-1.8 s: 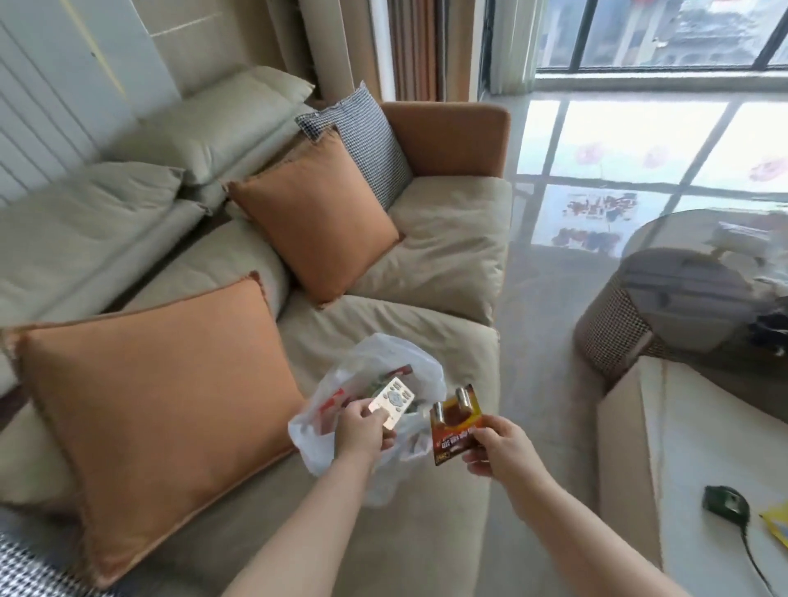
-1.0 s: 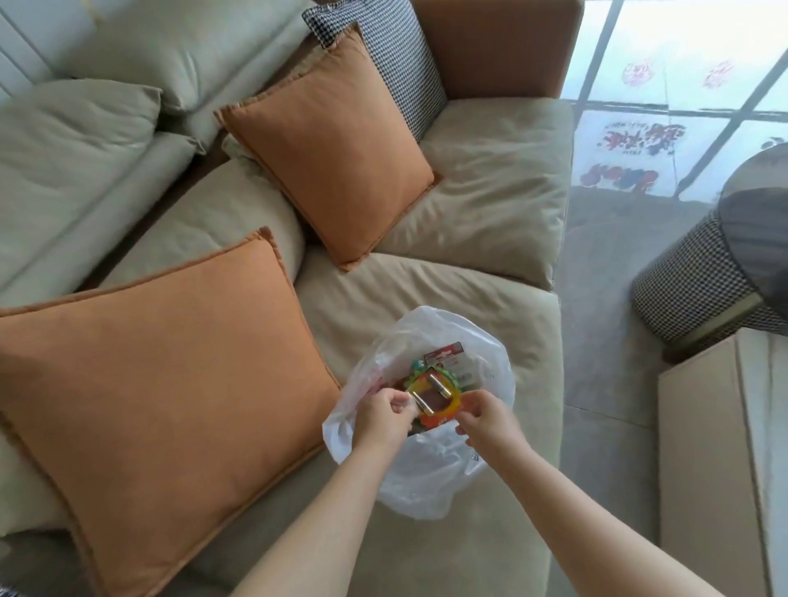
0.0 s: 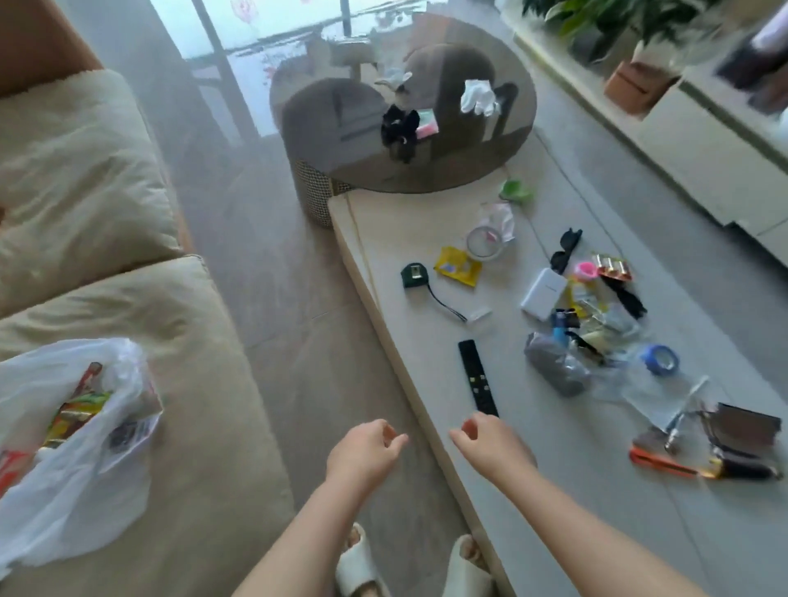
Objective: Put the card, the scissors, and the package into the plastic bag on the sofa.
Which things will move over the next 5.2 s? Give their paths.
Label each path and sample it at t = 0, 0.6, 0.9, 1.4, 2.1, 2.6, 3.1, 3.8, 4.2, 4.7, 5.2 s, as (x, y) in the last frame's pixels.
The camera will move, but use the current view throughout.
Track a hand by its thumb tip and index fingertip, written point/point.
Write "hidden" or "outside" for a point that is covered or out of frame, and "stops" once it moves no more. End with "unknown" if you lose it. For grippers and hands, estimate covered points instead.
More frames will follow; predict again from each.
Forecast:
gray plastic-wrapped package: (557, 364) (557, 364) (557, 364) (561, 372) (557, 374) (536, 367) (521, 360) (137, 410) outside (9, 446) outside
orange utility knife: (662, 462) (662, 462) (662, 462) (671, 472) (608, 374) (584, 375) (585, 368) (264, 365) (83, 402) (88, 382) (89, 381)
small red keychain with metal clasp: hidden (593, 377) (593, 377) (593, 377) (593, 377) (581, 378) (566, 353) (233, 373) (46, 419) (53, 403) (59, 389)
left hand: (407, 430)/(397, 434) (616, 437)/(593, 428) (599, 399)/(595, 380) (561, 380)/(574, 365) (562, 377)/(556, 373) (540, 371)/(537, 367) (526, 357)/(519, 352) (143, 381)/(157, 398) outside (6, 467)/(2, 448) (17, 433)/(29, 420)
right hand: (451, 421)/(462, 427) (673, 486)/(674, 482) (677, 481)/(675, 467) (650, 463)/(648, 445) (606, 373)/(619, 357) (579, 376)/(590, 378) (565, 337)/(557, 348) (223, 357)/(221, 358) (43, 400)/(46, 410) (73, 395)/(85, 395) (117, 379)/(108, 384)

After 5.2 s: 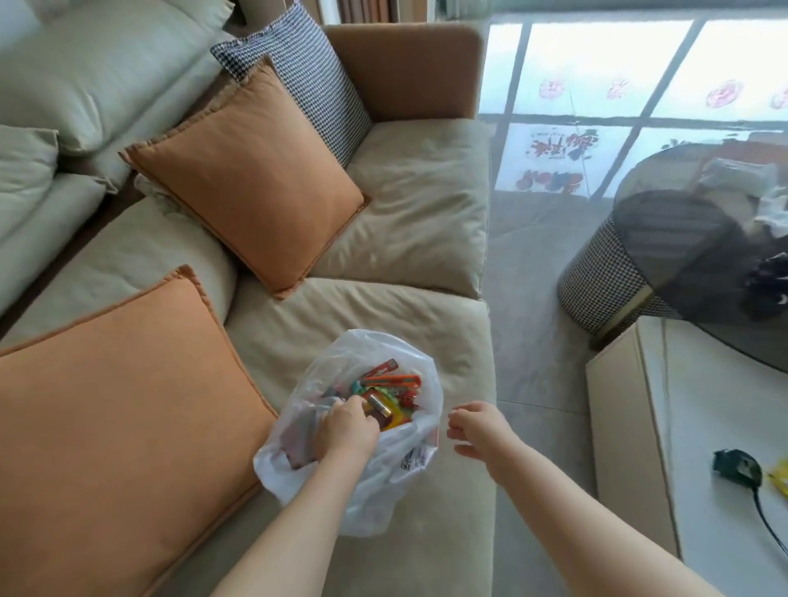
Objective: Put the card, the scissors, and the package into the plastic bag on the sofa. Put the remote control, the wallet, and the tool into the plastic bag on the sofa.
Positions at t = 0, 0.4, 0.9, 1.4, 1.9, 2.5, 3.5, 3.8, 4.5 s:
gray plastic-wrapped package: (350, 425) (370, 445) hidden hidden hidden hidden hidden hidden hidden
black remote control: outside outside outside outside outside outside outside outside (386, 434)
cream square sponge: outside outside outside outside outside outside outside outside (493, 449)
black hair clip: outside outside outside outside outside outside outside outside (502, 442)
left hand: (363, 414)/(362, 400) (585, 512)/(563, 507) outside outside outside outside outside outside (413, 451)/(397, 443)
right hand: (454, 420)/(444, 417) (643, 540)/(643, 526) outside outside outside outside outside outside (510, 463)/(510, 478)

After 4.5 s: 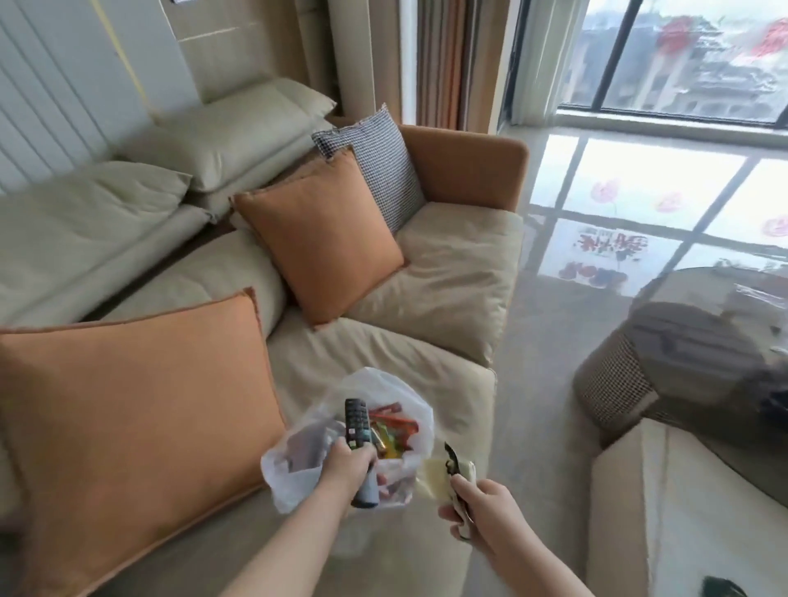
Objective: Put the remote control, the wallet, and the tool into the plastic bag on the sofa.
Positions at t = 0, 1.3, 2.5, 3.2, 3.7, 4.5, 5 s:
black remote control: (361, 448) (343, 428) stops
cream square sponge: (443, 479) (400, 438) stops
black hair clip: (454, 478) (394, 411) (394, 411) hidden hidden hidden hidden
white plastic bag: (351, 441) (374, 471) (357, 438) (358, 446) stops
left hand: (376, 461)/(367, 455) (347, 397)/(335, 371) (343, 470)/(337, 468) (453, 545)/(443, 523) outside outside outside
right hand: (450, 487)/(447, 498) (411, 428)/(417, 386) (377, 462)/(376, 440) (510, 550)/(518, 523) outside unknown

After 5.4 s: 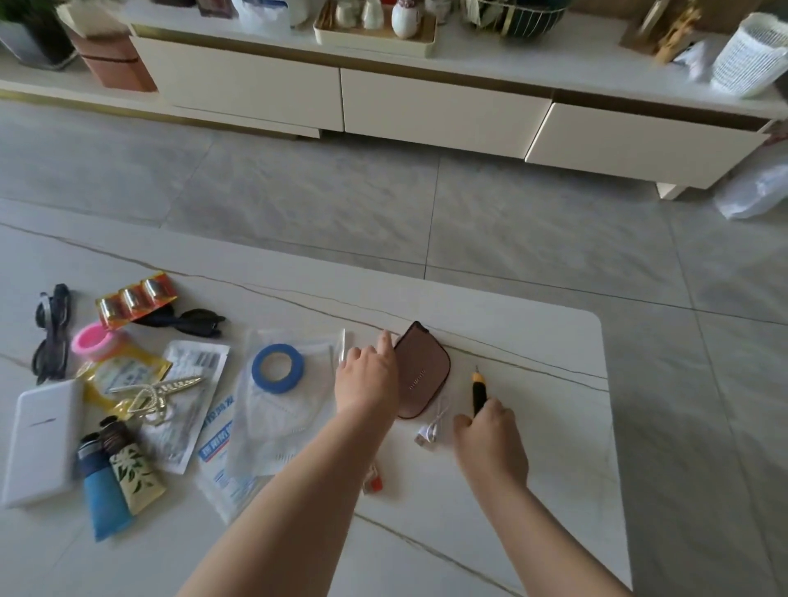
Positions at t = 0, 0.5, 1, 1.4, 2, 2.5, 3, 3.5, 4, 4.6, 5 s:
brown leather wallet: (419, 369) (375, 372) (208, 439) outside hidden hidden hidden hidden hidden hidden hidden
black and yellow tool: (480, 404) (438, 404) (348, 449) outside hidden hidden hidden hidden hidden hidden hidden
small metal binder clip: (430, 432) (380, 435) (297, 440) outside hidden hidden hidden hidden hidden hidden hidden
left hand: (380, 373)/(380, 325) (352, 384)/(348, 368) (176, 444)/(164, 433) unknown
right hand: (467, 417)/(482, 413) (424, 421)/(443, 414) (304, 473)/(304, 467) outside unknown

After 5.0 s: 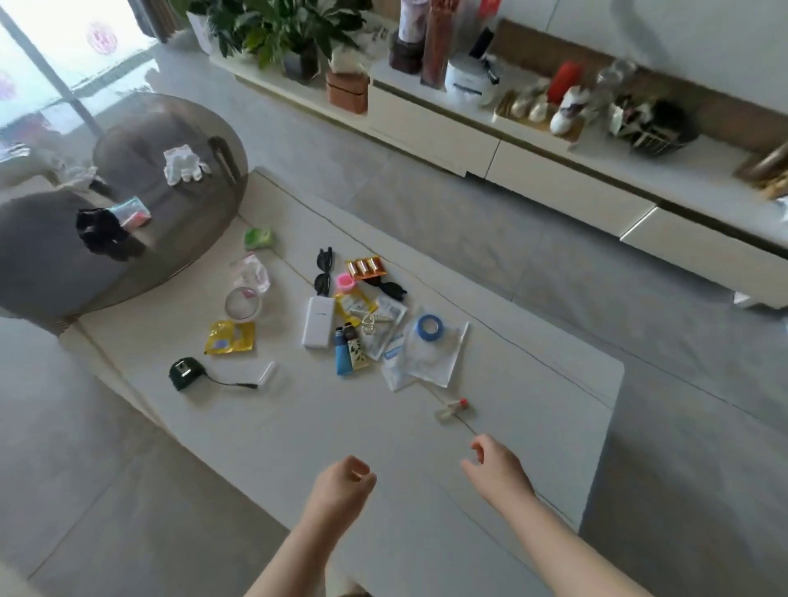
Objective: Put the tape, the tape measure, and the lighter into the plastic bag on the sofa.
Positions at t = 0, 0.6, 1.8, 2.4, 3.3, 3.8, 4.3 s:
small clear and red lighter: (453, 409) (446, 410) hidden hidden (443, 396) (454, 396) (429, 386)
blue tape roll: (430, 327) (430, 327) (424, 331) (434, 377) (435, 399) (438, 397) (408, 396)
flat translucent mask packets: (428, 353) (428, 353) (425, 358) (428, 359) (428, 386) (414, 394) (366, 395)
left hand: (372, 471)/(370, 472) (393, 372)/(396, 374) (398, 363)/(396, 364) (401, 361)/(394, 356) (410, 396)/(400, 368) (398, 391)/(397, 391) (346, 389)/(343, 389)
right hand: (466, 457)/(471, 444) (455, 406)/(446, 387) (422, 333)/(428, 313) (438, 367)/(441, 359) (438, 390)/(441, 386) (441, 394)/(442, 391) (405, 389)/(402, 383)

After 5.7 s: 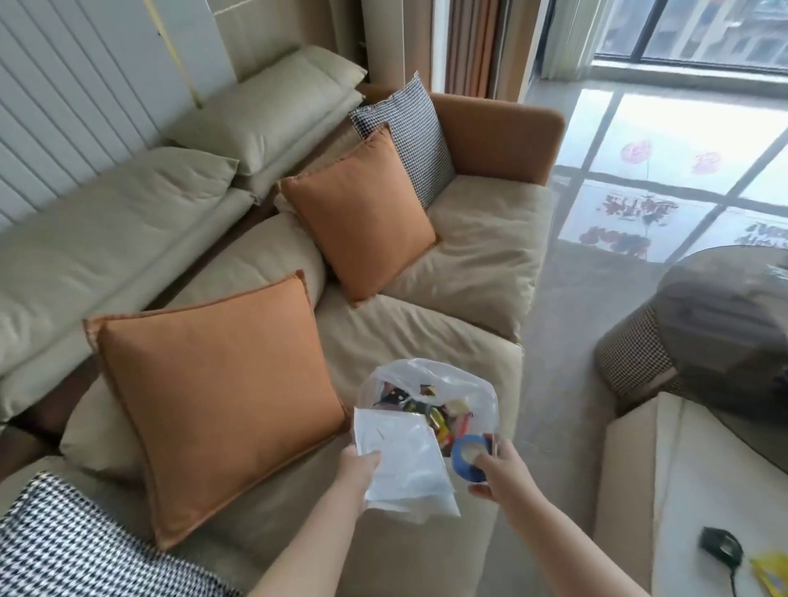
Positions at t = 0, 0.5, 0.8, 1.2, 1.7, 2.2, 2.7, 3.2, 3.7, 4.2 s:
blue tape roll: (472, 458) (449, 420) (449, 406) (460, 418) (476, 436) hidden hidden hidden hidden hidden
flat translucent mask packets: (403, 462) (415, 411) (416, 411) (422, 410) (422, 410) (422, 410) hidden hidden hidden hidden
left hand: (378, 455)/(377, 450) (407, 410)/(394, 394) (410, 404)/(391, 385) (407, 422)/(398, 410) (522, 511)/(517, 502) outside outside (760, 595)/(753, 561) (712, 545)/(724, 520) (730, 558)/(730, 530)
right hand: (476, 456)/(476, 438) (454, 417)/(457, 409) (450, 421)/(443, 413) (465, 432)/(462, 421) (564, 533)/(567, 522) outside outside outside outside outside

